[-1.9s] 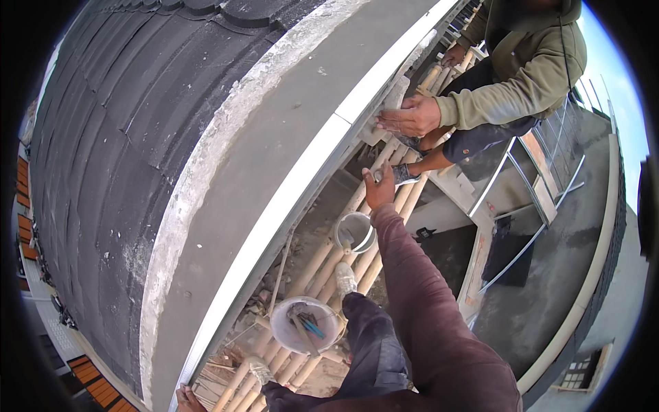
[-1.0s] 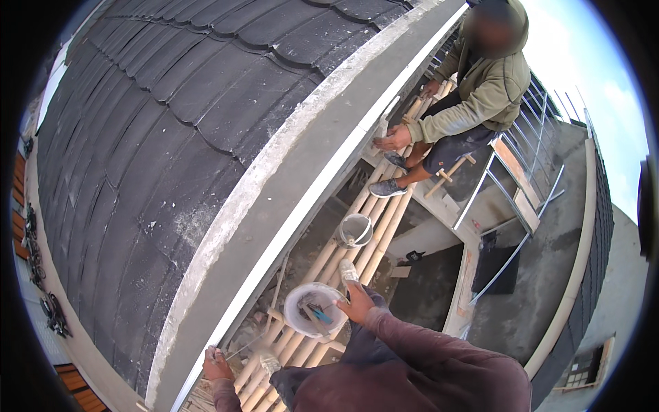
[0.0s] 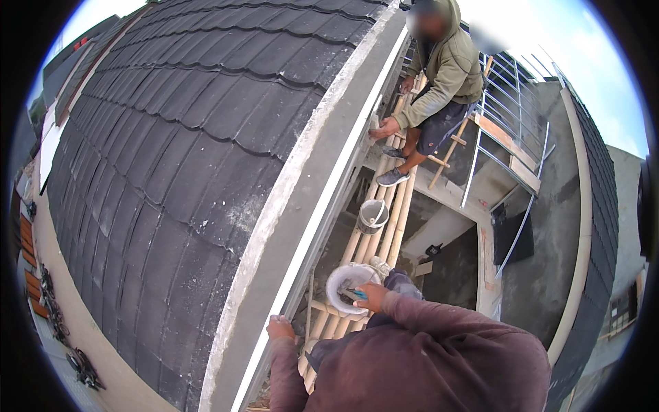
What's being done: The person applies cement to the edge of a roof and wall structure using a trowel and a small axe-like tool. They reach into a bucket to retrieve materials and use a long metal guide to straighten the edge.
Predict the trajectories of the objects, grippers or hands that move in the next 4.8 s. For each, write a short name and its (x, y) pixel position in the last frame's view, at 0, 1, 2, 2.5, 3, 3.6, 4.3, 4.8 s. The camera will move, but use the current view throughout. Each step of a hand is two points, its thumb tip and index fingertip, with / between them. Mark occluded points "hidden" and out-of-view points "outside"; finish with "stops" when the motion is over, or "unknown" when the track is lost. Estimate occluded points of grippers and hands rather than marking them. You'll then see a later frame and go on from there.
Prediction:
long cement-stained plastering float: (374, 126) (374, 126) (374, 126) (374, 126) (374, 126) (425, 154) (464, 207) (429, 350)
left hand: (282, 316)/(281, 317) (282, 321)/(280, 322) (270, 334)/(270, 337) (268, 332)/(265, 340) (270, 333)/(267, 336) (275, 326)/(273, 327) stops
right hand: (355, 305)/(357, 288) (340, 291)/(342, 279) (355, 294)/(354, 275) (379, 268)/(390, 252) (349, 295)/(354, 281) (428, 155)/(439, 146) (472, 213)/(475, 205) (439, 321)/(441, 320)

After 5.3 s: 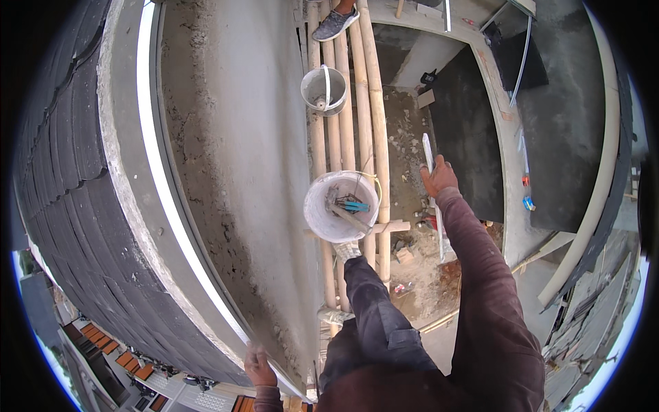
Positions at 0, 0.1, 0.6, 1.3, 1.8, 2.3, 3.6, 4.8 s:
long cement-stained plastering float: (436, 198) (410, 144) (359, 139) (347, 149) (347, 149) (347, 149) hidden hidden
small hatchet with wooden handle: (345, 214) (345, 214) (345, 214) (345, 214) (343, 209) (348, 204) (361, 279) (224, 323)
left hand: (259, 349)/(263, 351) (261, 354)/(261, 352) (256, 349)/(253, 347) (256, 355)/(252, 351) (262, 358)/(256, 350) (272, 350)/(269, 342) (277, 306)/(272, 298) (281, 328)/(277, 319)
right hand: (422, 168)/(436, 162) (399, 141)/(412, 132) (337, 141)/(339, 125) (336, 130)/(342, 121) (354, 217)/(357, 217) (366, 217)/(370, 214) (377, 283)/(380, 269) (251, 317)/(235, 309)

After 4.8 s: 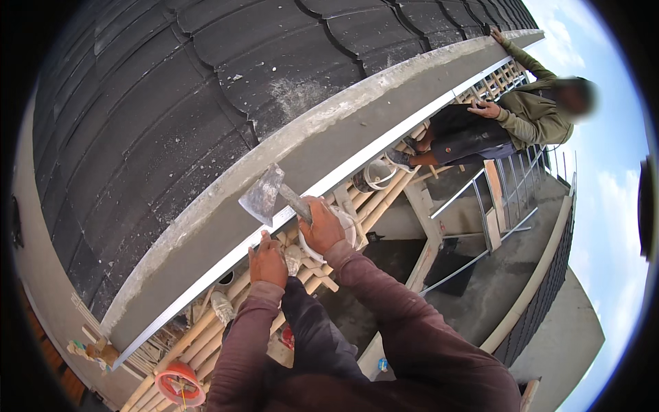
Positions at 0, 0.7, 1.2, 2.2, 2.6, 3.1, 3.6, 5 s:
small hatchet with wooden handle: (285, 196) (300, 187) (301, 185) (286, 191) (291, 189) (325, 227) (298, 239) (310, 252)
single metal nail: hidden hidden (232, 269) (266, 231) (270, 235) stops
left hand: (280, 252)/(278, 245) (276, 290)/(271, 284) (240, 260)/(239, 254) (273, 223)/(271, 216) (275, 225)/(276, 216) (279, 224)/(278, 217) (278, 229)/(280, 216) (280, 229)/(273, 217)
right hand: (302, 217)/(307, 199) (310, 204)/(319, 195) (309, 206)/(316, 197) (302, 218)/(310, 199) (303, 217)/(311, 198) (328, 257)/(331, 239) (320, 264)/(322, 243) (324, 278)/(326, 257)

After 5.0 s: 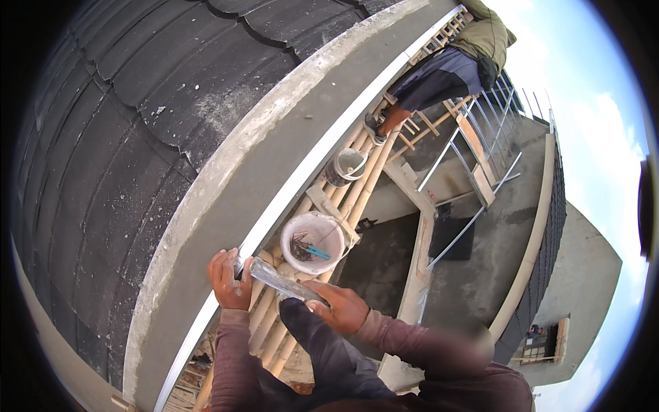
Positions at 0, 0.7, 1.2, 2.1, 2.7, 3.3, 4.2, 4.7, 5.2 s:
small hatchet with wooden handle: (283, 283) (276, 277) (274, 296) (265, 275) (270, 274) (323, 304) (308, 318) (293, 309) (293, 305)
left hand: (248, 262)/(235, 252) (251, 264)/(238, 248) (255, 259)/(241, 248) (255, 261)/(241, 250) (254, 261)/(241, 249) (248, 259)/(228, 242) (293, 265)/(291, 262) (293, 245)/(292, 242) (289, 248)/(289, 248)
right hand: (309, 307)/(305, 282) (302, 300)/(295, 274) (297, 306)/(286, 276) (293, 293)/(286, 266) (292, 290)/(286, 264) (333, 324)/(332, 305) (308, 315)/(298, 320) (290, 309)/(287, 317) (291, 304)/(285, 313)

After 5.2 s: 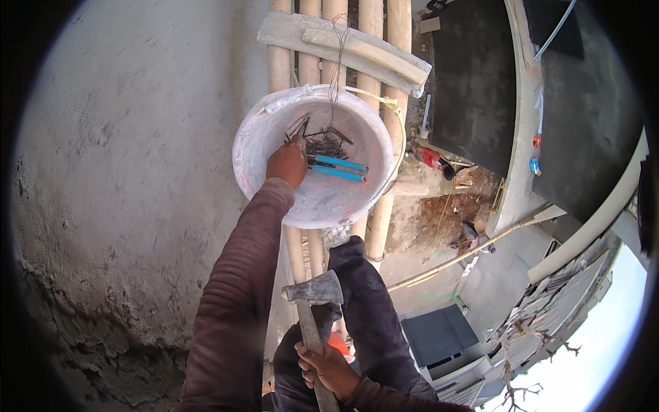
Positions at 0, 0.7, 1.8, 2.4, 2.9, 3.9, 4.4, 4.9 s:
small hatchet with wooden handle: (310, 329) (309, 328) (311, 323) (311, 323) (315, 321) (319, 324) (356, 343) (350, 361)
small bunch of metal nails: hidden hidden hidden hidden (309, 118) (313, 129) (285, 325) (290, 398)
left hand: (301, 155)/(303, 150) (304, 124)/(301, 116) (327, 144)/(322, 137) (333, 147)/(323, 141) (316, 115)/(317, 115) (317, 124)/(322, 120) (275, 325)/(288, 309) (288, 401)/(292, 393)
right hand: (297, 347)/(298, 352) (294, 353)/(294, 353) (300, 351)/(298, 352) (297, 353)/(296, 354) (302, 349)/(300, 351) (304, 344)/(303, 347) (329, 313)/(329, 319) (362, 371)/(373, 362)

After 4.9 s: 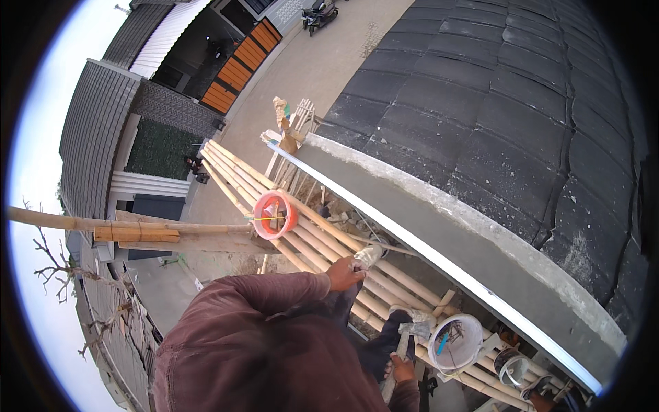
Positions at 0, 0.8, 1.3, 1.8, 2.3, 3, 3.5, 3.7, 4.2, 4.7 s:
small hatchet with wooden handle: (402, 348) (400, 251) (394, 215) (402, 213) (400, 214) (409, 219) stops
small bunch of metal nails: (359, 268) (356, 228) (353, 205) (363, 201) (362, 202) (295, 160) (299, 163) (299, 162) (301, 166) (304, 165)
left hand: (366, 274)/(364, 273) (302, 270)/(302, 275) (353, 208)/(351, 202) (364, 202)/(363, 199) (362, 201)/(361, 193) (298, 156)/(299, 158) (301, 159)/(302, 160) (302, 159)/(302, 159) (304, 162)/(306, 163) (306, 161)/(307, 163)
right hand: (392, 353)/(391, 356) (394, 282)/(403, 276) (392, 239)/(398, 234) (399, 235)/(407, 233) (398, 237)/(405, 233) (401, 237)/(408, 230) (401, 238)/(410, 234) stops

